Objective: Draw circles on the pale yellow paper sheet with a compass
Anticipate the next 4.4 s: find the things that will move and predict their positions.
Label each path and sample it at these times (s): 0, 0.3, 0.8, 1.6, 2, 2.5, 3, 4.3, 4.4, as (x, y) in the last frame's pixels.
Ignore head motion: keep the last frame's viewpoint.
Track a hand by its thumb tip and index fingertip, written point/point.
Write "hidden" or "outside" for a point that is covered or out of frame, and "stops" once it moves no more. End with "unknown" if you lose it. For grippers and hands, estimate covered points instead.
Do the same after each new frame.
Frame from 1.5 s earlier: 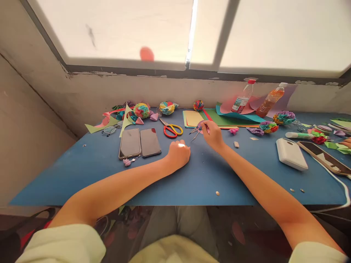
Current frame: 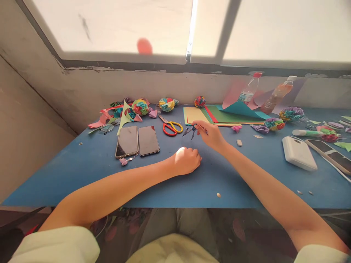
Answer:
metal drawing compass: (191, 130) (194, 129) (217, 124) (216, 127) (215, 131) (232, 119) (230, 142) (223, 120) (223, 120)
pale yellow paper sheet: (196, 115) (196, 115) (196, 115) (197, 113) (197, 110) (199, 145) (193, 183) (200, 163) (201, 163)
left hand: (199, 159)/(192, 162) (191, 150)/(186, 154) (194, 122)/(195, 118) (190, 118)/(189, 120) (184, 108)/(184, 110) (158, 162)/(169, 158) (126, 210)/(149, 198) (162, 189)/(173, 181) (161, 189)/(174, 182)
right hand: (196, 126)/(191, 126) (200, 123)/(195, 124) (225, 111)/(221, 116) (218, 118)/(213, 117) (213, 123)/(210, 120) (231, 110)/(229, 112) (215, 140)/(207, 138) (228, 106)/(227, 111) (228, 106)/(227, 112)

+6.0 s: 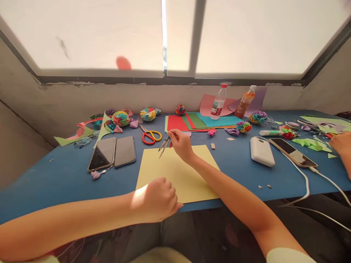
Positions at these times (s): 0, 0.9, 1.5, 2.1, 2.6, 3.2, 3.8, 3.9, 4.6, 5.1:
metal drawing compass: (165, 144) (170, 139) (145, 140) (145, 147) (143, 147) (142, 149) (142, 147) (143, 147) (153, 145) (143, 151)
left hand: (179, 204)/(166, 203) (182, 183)/(170, 189) (184, 188)/(193, 174) (183, 187)/(191, 174) (183, 187)/(191, 174) (183, 187)/(191, 175) (183, 187)/(191, 175) (183, 187)/(190, 175) (182, 186)/(188, 176) (185, 203)/(177, 196)
right hand: (168, 132)/(167, 136) (172, 133)/(171, 131) (142, 129)/(150, 129) (146, 137)/(148, 140) (143, 139)/(147, 140) (148, 139)/(147, 143) (145, 139)/(147, 141) (146, 139)/(148, 141) (154, 135)/(156, 138) (139, 143)/(150, 146)

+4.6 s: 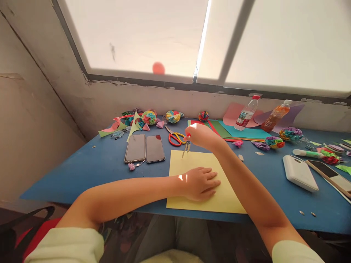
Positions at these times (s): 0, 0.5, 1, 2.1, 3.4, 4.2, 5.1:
metal drawing compass: (186, 146) (179, 151) (182, 146) (181, 148) (182, 158) (192, 153) hidden
left hand: (215, 193)/(219, 183) (221, 210)/(209, 202) stops
right hand: (189, 137)/(191, 140) (177, 142)/(186, 146) (181, 136)/(189, 138) (182, 140)/(183, 141) (186, 154)/(192, 151) (197, 148)/(196, 142) unknown

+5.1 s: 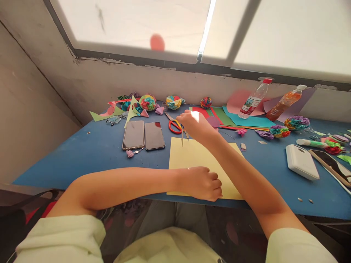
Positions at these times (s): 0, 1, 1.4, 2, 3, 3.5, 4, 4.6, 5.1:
metal drawing compass: hidden (181, 137) (183, 136) (185, 133) (192, 138) (192, 140) (189, 141) (187, 142) (180, 135)

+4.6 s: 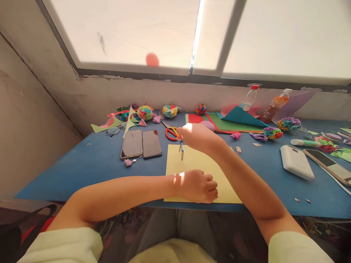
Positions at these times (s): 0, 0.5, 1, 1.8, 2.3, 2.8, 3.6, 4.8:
metal drawing compass: (182, 148) (175, 142) (176, 145) (177, 150) (181, 151) (180, 151) (179, 151) (172, 145)

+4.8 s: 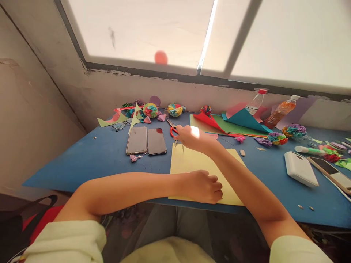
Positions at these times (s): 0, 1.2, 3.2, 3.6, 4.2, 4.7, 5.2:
metal drawing compass: (178, 144) hidden (186, 142) (180, 144) (188, 144) (185, 147) (183, 142)

